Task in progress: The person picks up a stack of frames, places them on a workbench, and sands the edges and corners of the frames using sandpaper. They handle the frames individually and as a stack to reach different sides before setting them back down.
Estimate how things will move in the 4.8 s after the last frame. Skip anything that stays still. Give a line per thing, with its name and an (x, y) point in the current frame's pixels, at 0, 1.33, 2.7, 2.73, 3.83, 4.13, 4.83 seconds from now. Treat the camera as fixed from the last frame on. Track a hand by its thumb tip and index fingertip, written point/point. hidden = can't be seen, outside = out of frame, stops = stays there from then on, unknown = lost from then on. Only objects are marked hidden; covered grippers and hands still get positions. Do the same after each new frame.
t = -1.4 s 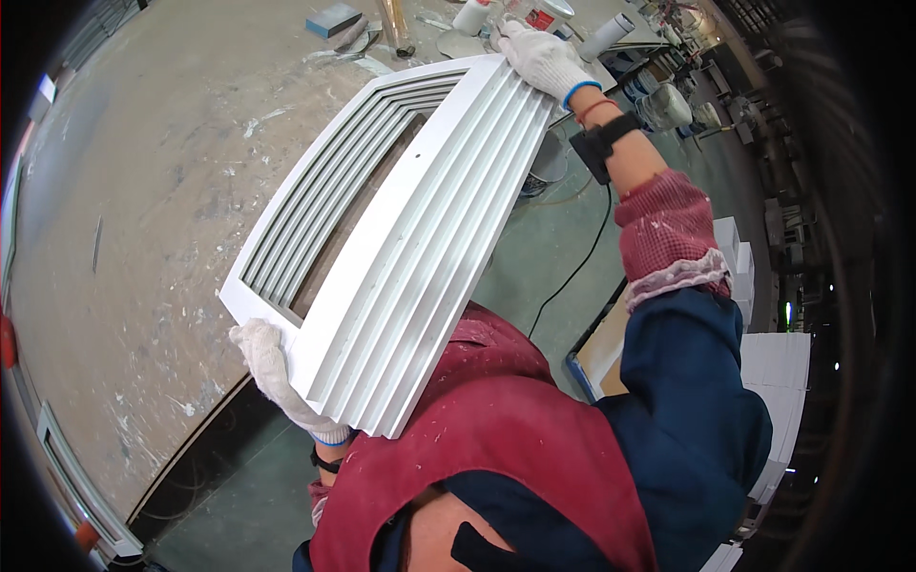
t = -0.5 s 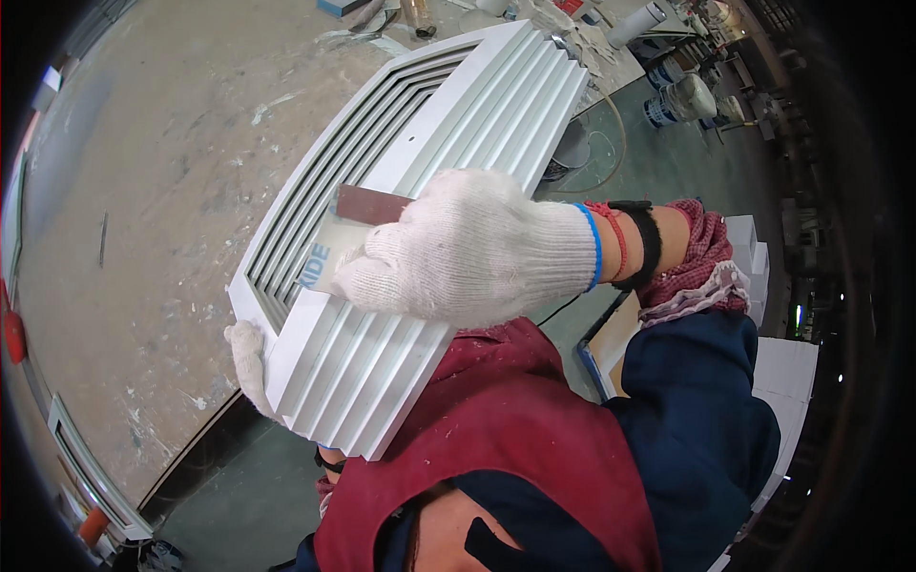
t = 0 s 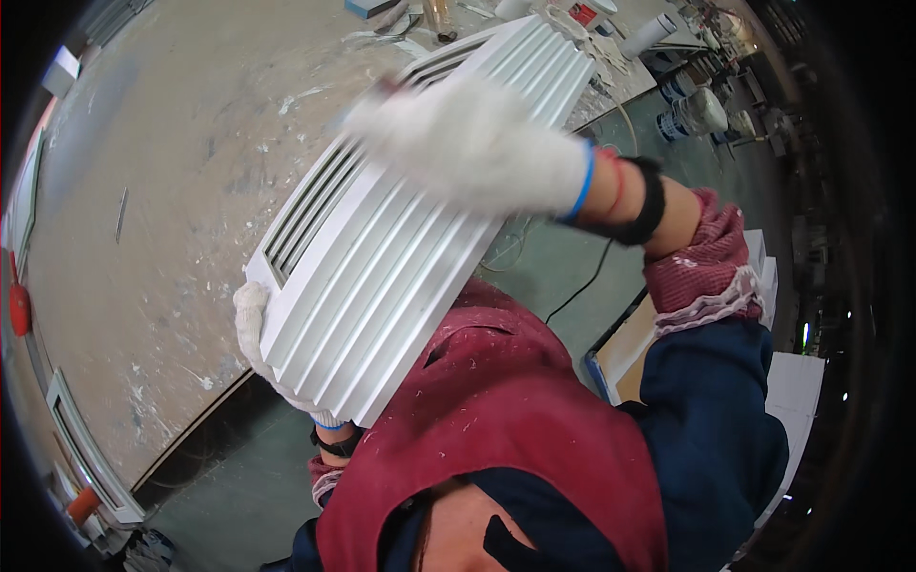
stack of white frames: (394, 236) (341, 125) (322, 189) (331, 190) (394, 202) (383, 214) (390, 206)
folded brown sandpaper: (375, 103) (213, 194) (482, 24) (491, 22) (422, 190) (367, 256) (280, 323)
left hand: (305, 325)/(259, 296) (303, 260)/(214, 244) (303, 255)/(201, 266) (305, 258)/(204, 266) (324, 273)/(240, 263) (337, 287)/(235, 288) (353, 276)/(260, 272)
right hand: (411, 156)/(395, 136) (270, 258)/(229, 231) (491, 45)/(482, 23) (500, 42)/(492, 20) (442, 244)/(418, 208) (412, 318)/(370, 306) (392, 391)/(339, 389)

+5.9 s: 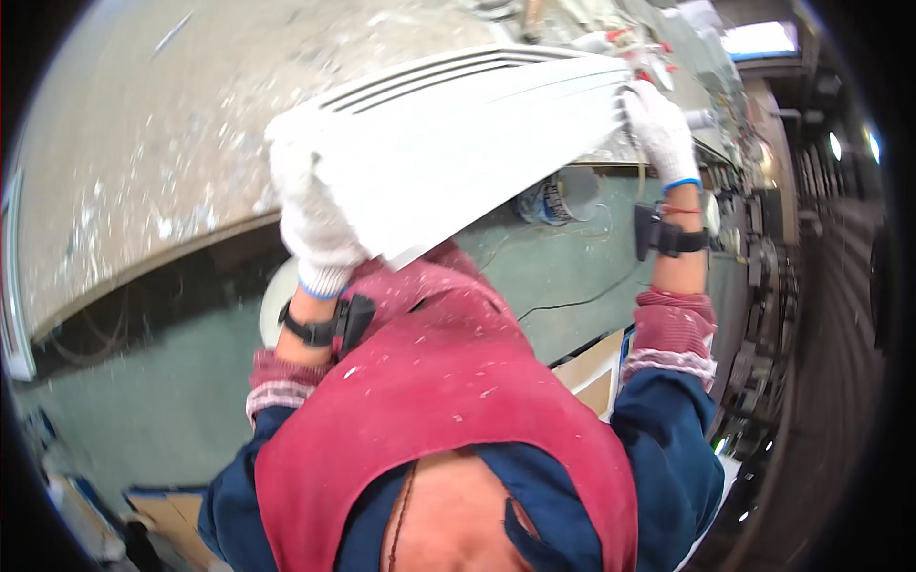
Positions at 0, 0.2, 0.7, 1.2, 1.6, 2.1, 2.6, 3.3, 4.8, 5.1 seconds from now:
stack of white frames: (458, 143) (479, 128) (474, 140) (455, 121) (442, 81) (403, 45) (399, 43) (384, 74) (379, 83) (375, 87)
folded brown sandpaper: (637, 82) (522, 93) (634, 79) (633, 83) (624, 49) (566, 77) (540, 96) (531, 109) (550, 85) (550, 85)
left hand: (372, 181)/(316, 132) (364, 175)/(311, 123) (346, 185)/(276, 134) (351, 151)/(297, 131) (327, 138)/(249, 83) (290, 143)/(268, 108) (272, 130)/(249, 99) (263, 94)/(247, 91) (204, 126)/(213, 131) (204, 130)/(213, 138)
right hand: (620, 97)/(619, 82) (515, 165)/(498, 128) (624, 86)/(626, 85) (636, 78)/(625, 79) (630, 49)/(622, 42) (570, 46)/(558, 45) (533, 82)/(539, 78) (519, 96)/(525, 87) (545, 44)/(497, 36) (537, 38)/(496, 34)

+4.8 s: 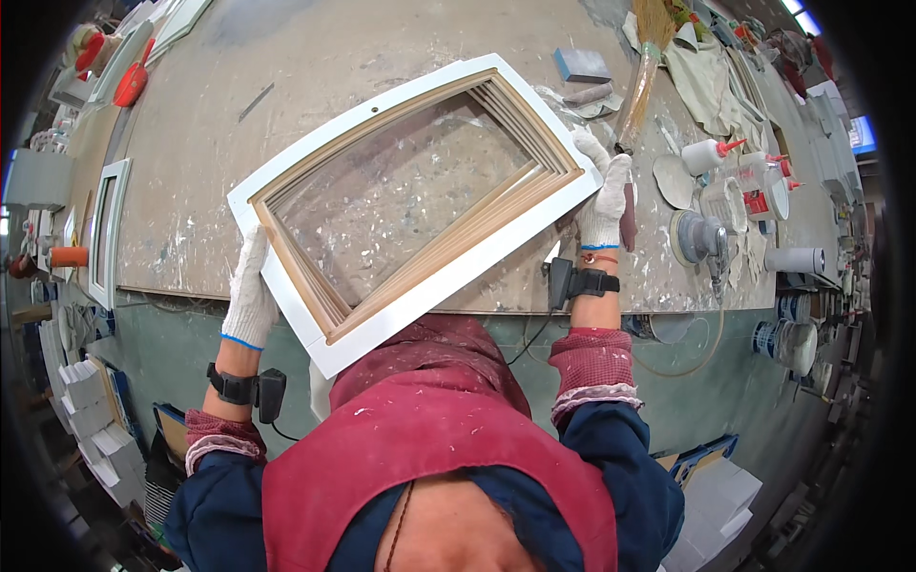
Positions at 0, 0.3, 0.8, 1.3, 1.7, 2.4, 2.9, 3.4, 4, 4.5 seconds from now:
stack of white frames: (415, 207) (410, 212) (401, 234) (409, 294) (397, 255) (374, 211) (347, 150) (373, 167) (401, 160) (403, 150)
left hand: (255, 228)/(274, 219) (254, 232)/(274, 225) (249, 254)/(270, 247) (251, 263)/(289, 276) (238, 239)/(278, 247) (212, 263)/(233, 248) (180, 251)/(160, 211) (214, 263)/(204, 246) (250, 236)/(252, 226) (247, 202)/(237, 184)
right hand: (629, 162)/(580, 142) (618, 155)/(576, 141) (622, 156)/(590, 147) (650, 213)/(642, 195) (620, 152)/(632, 134) (571, 60)/(548, 62) (599, 13)/(557, 11) (606, 77)/(582, 59) (655, 125)/(630, 104) (631, 210)/(647, 199)

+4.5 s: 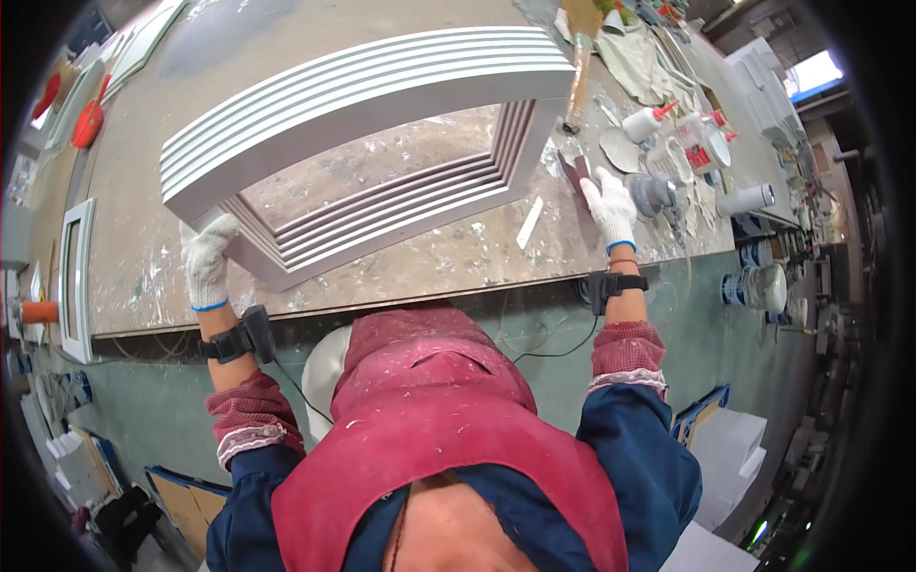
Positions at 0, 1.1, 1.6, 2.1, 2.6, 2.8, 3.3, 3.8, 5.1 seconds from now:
stack of white frames: (372, 154) (339, 143) (316, 147) (333, 156) (325, 168) (324, 182) (394, 142) (392, 155) (429, 275)
folded brown sandpaper: (575, 177) (545, 30) (454, 22) (212, 116) (146, 191) (286, 94) (159, 162) (641, 61) (257, 302)
left hand: (224, 220)/(212, 203) (268, 204)/(216, 155) (277, 211)/(220, 154) (263, 213)/(220, 157) (281, 254)/(221, 185) (280, 278)/(221, 199) (253, 238)/(238, 220) (252, 244)/(247, 226) (260, 287)/(259, 272)
right hand: (585, 182)/(598, 170) (587, 50)/(579, 24) (521, 40)/(508, 11) (286, 132)/(268, 103) (268, 199)/(221, 171) (382, 141)/(351, 94) (227, 180)/(208, 164) (638, 61)/(639, 55) (318, 378)/(289, 356)

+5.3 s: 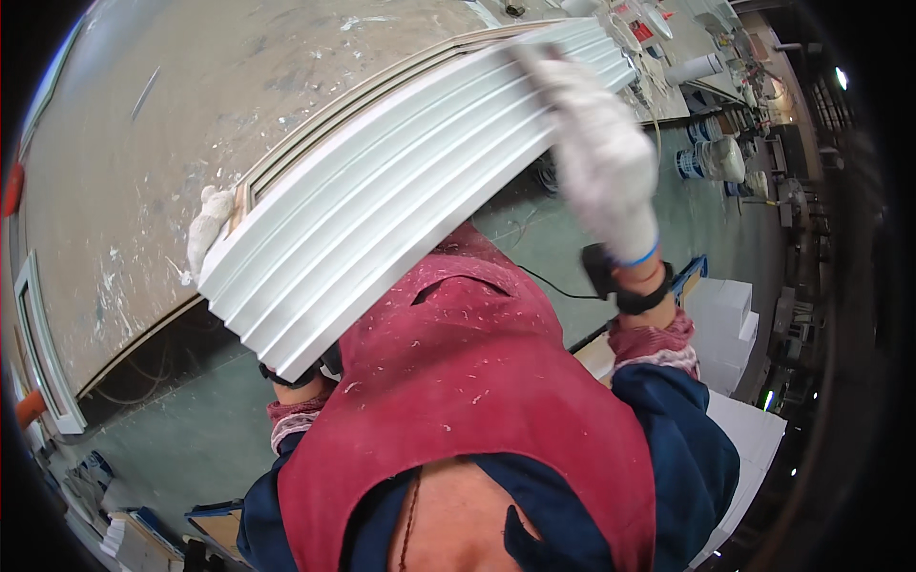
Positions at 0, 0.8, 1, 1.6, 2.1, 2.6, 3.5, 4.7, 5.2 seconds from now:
stack of white frames: (401, 186) (404, 190) (410, 166) (402, 185) (388, 211) (402, 203) (387, 162) (383, 213) (403, 216)
folded brown sandpaper: (532, 63) (517, 73) (219, 296) (268, 269) (449, 111) (542, 71) (594, 17) (343, 165) (448, 133)
left hand: (245, 222)/(226, 203) (256, 237)/(229, 214) (268, 241)/(226, 220) (302, 248)/(244, 232) (308, 243)/(249, 231) (298, 236)/(237, 224) (280, 268)/(230, 236) (328, 243)/(240, 214) (328, 239)/(242, 220)
right hand: (554, 123)/(542, 86) (535, 135)/(522, 102) (322, 323)/(286, 317) (366, 282)/(331, 265) (483, 180)/(455, 144) (563, 103)/(542, 77) (595, 31)/(588, 3) (427, 203)/(375, 167) (475, 217)/(445, 176)

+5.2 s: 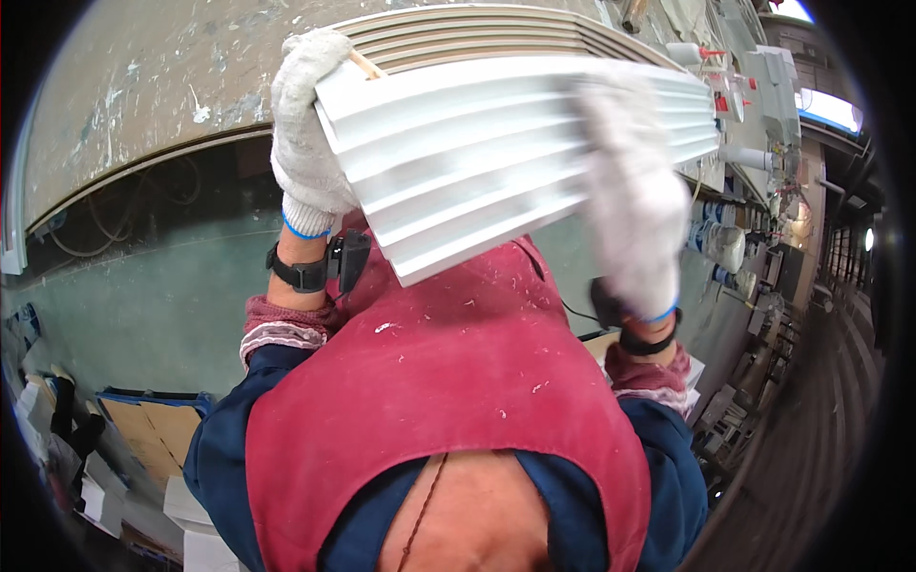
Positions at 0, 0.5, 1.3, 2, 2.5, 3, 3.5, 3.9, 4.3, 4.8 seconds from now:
stack of white frames: (508, 136) (506, 134) (476, 145) (503, 144) (519, 128) (503, 130) (545, 55) outside outside (485, 29)
folded brown sandpaper: (598, 86) (693, 129) (603, 104) (705, 128) (291, 147) (698, 113) (697, 61) outside outside (627, 12)
left hand: (403, 125)/(333, 53) (374, 114)/(313, 55) (293, 107)/(274, 84) (349, 137)/(297, 87) (324, 125)/(310, 76) (356, 120)/(303, 65) (278, 88)/(226, 45) (156, 104)/(152, 109) (134, 111)/(130, 75) (131, 34)/(112, 18)
right hand: (579, 171)/(577, 119) (683, 141)/(686, 102) (615, 152)/(627, 113) (693, 131)/(702, 109) (332, 211)/(311, 154) (698, 114)/(702, 112) (705, 80)/(690, 73) (680, 7)/outside outside (645, 28)/outside

